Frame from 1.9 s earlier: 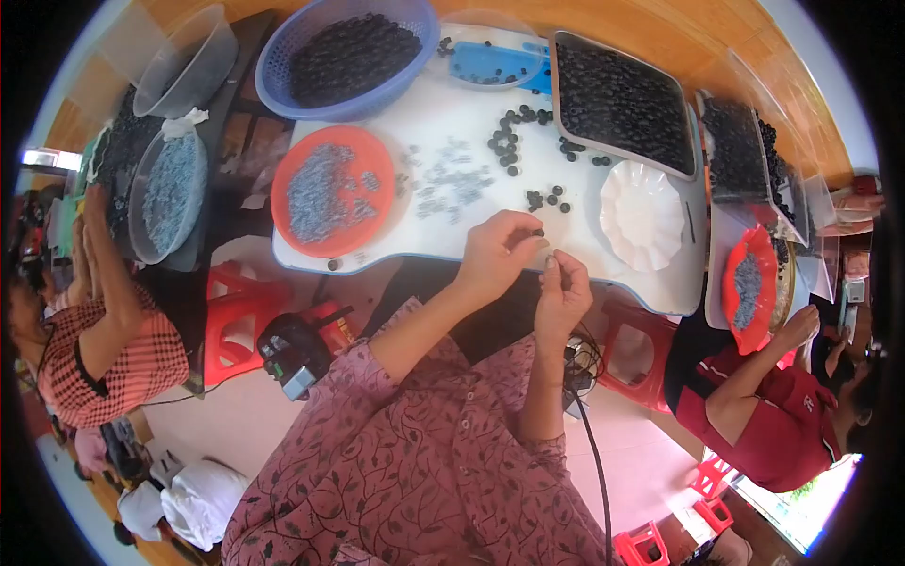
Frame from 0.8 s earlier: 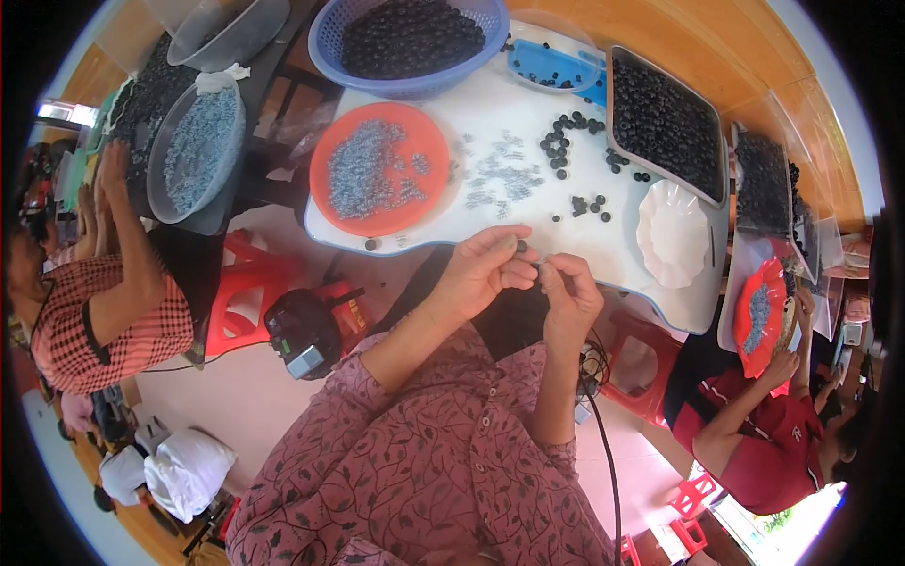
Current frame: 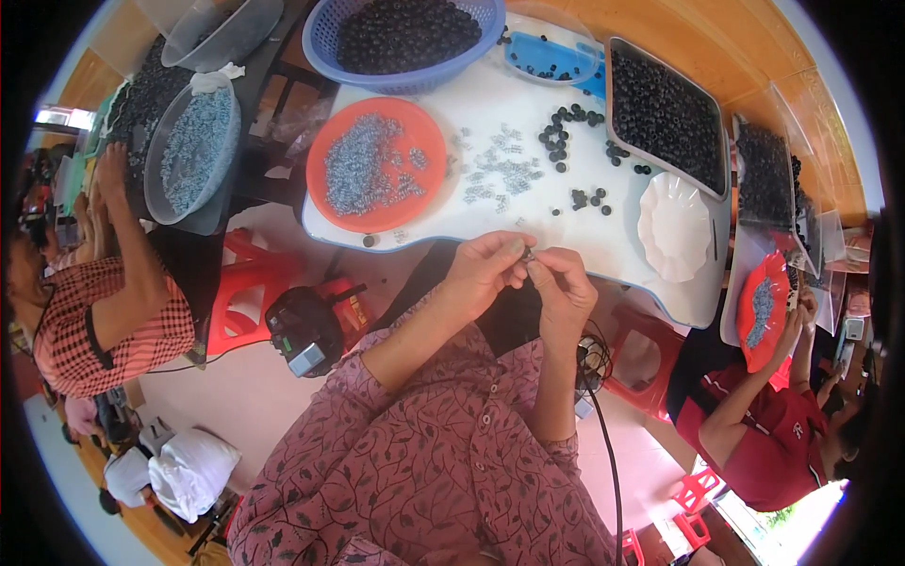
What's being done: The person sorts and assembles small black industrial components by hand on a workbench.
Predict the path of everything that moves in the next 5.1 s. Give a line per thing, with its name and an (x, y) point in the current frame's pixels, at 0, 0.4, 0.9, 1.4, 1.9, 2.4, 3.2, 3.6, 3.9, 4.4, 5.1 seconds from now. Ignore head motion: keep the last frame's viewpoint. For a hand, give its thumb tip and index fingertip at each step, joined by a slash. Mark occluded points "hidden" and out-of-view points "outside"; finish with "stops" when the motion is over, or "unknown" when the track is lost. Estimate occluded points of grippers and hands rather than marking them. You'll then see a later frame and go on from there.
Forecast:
black round plastic cap: (526, 253) (525, 259) (512, 261) (506, 255) (508, 251) (514, 256) (521, 260) stops
small black plastic insert: (556, 212) (556, 212) (556, 212) (556, 212) (529, 245) (526, 251) hidden hidden hidden hidden hidden
left hand: (516, 242)/(531, 240) (517, 252)/(528, 250) (505, 255)/(518, 254) (493, 242)/(510, 244) (497, 243)/(512, 239) (500, 246)/(517, 244) (509, 251)/(526, 249) stops
right hand: (532, 266)/(539, 256) (527, 268)/(535, 262) (516, 267)/(519, 266) (562, 225)/(566, 212) (532, 249)/(537, 246) (531, 257)/(535, 242) (536, 257)/(539, 248) (534, 257)/(536, 247) (536, 257)/(539, 251) (545, 260)/(543, 251) (531, 266)/(535, 257)

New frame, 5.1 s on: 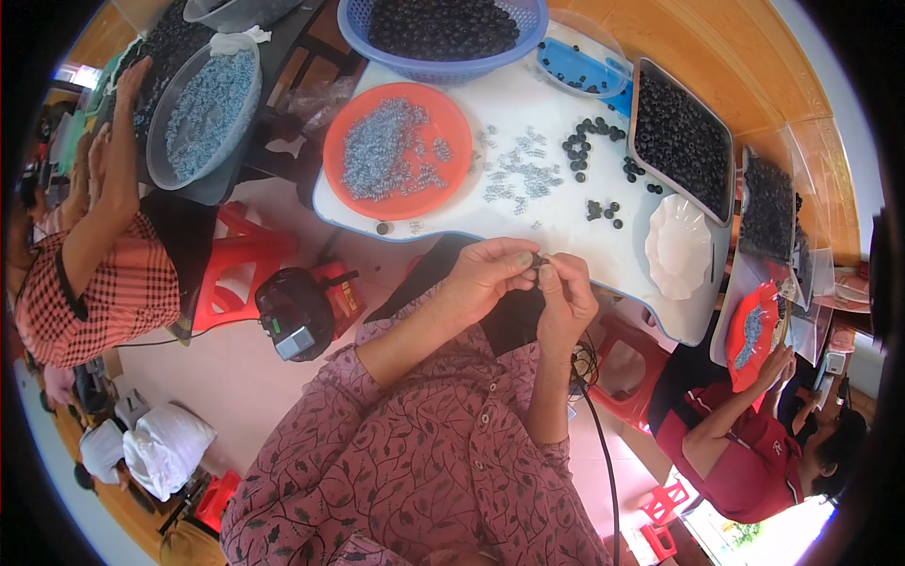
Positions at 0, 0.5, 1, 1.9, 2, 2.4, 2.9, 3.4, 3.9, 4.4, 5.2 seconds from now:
black round plastic cap: (536, 260) (540, 261) (539, 260) (537, 263) (537, 263) (538, 264) (537, 265) (533, 265) (530, 265) (528, 265) (514, 262)
left hand: (522, 255)/(535, 247) (524, 258)/(536, 250) (524, 254)/(539, 245) (524, 256)/(539, 249) (524, 257)/(539, 248) (523, 256)/(537, 251) (523, 258)/(534, 252) (519, 257)/(532, 253) (517, 256)/(531, 248) (514, 260)/(528, 252) (501, 256)/(519, 248)

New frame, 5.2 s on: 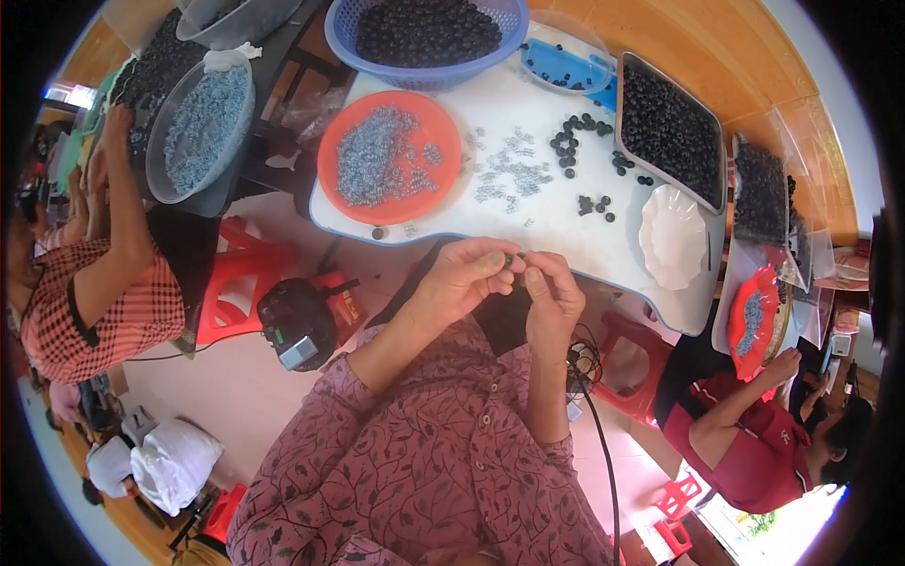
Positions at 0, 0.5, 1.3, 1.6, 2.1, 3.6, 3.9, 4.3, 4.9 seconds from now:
black round plastic cap: hidden hidden hidden hidden hidden (527, 241) (524, 239) (520, 245) (526, 260)
left hand: (495, 255)/(512, 246) (492, 236)/(503, 231) (427, 66)/(437, 72) (526, 178)/(526, 178) (607, 223)/(607, 214) (515, 239)/(534, 229) (511, 237)/(530, 228) (505, 238)/(524, 232) (512, 256)/(529, 250)
right hand: (528, 271)/(530, 255) (529, 255)/(531, 245) (530, 231)/(534, 226) (542, 248)/(546, 241) (578, 267)/(583, 259) (548, 268)/(556, 257) (545, 269)/(551, 258) (541, 268)/(547, 259) (529, 273)/(537, 261)

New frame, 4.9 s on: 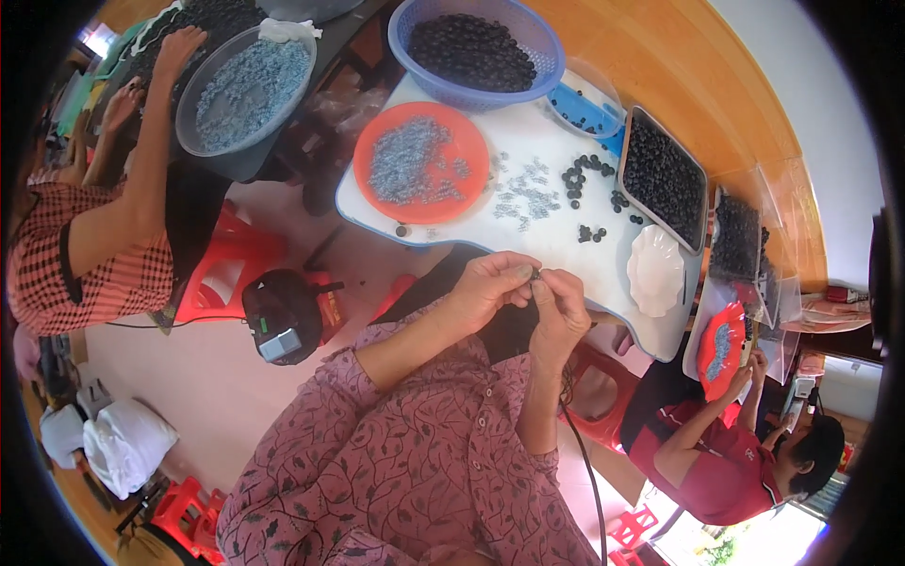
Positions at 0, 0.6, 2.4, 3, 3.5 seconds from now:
right hand: (536, 285)/(545, 275) (536, 288)/(542, 277) (567, 257)/(574, 250) (542, 268)/(546, 259) (547, 265)/(553, 255)

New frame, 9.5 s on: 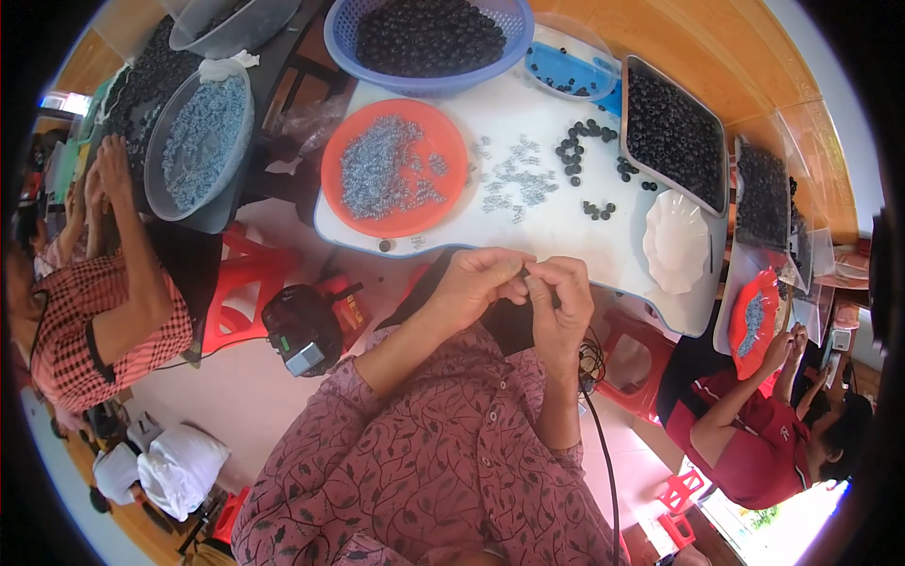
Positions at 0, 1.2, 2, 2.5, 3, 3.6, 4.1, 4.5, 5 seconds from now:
left hand: (514, 264)/(530, 260) (512, 266)/(529, 256) (515, 268)/(530, 256) (512, 269)/(522, 260) (508, 268)/(516, 261) (502, 259)/(514, 255) (491, 222)/(505, 224) (442, 38)/(454, 48) (470, 191)/(480, 187)
right hand: (533, 275)/(534, 267) (538, 276)/(544, 266) (538, 276)/(545, 269) (523, 278)/(531, 271) (514, 280)/(517, 270) (537, 274)/(545, 256) (530, 271)/(536, 254) (530, 258)/(530, 250) (519, 227)/(529, 221)

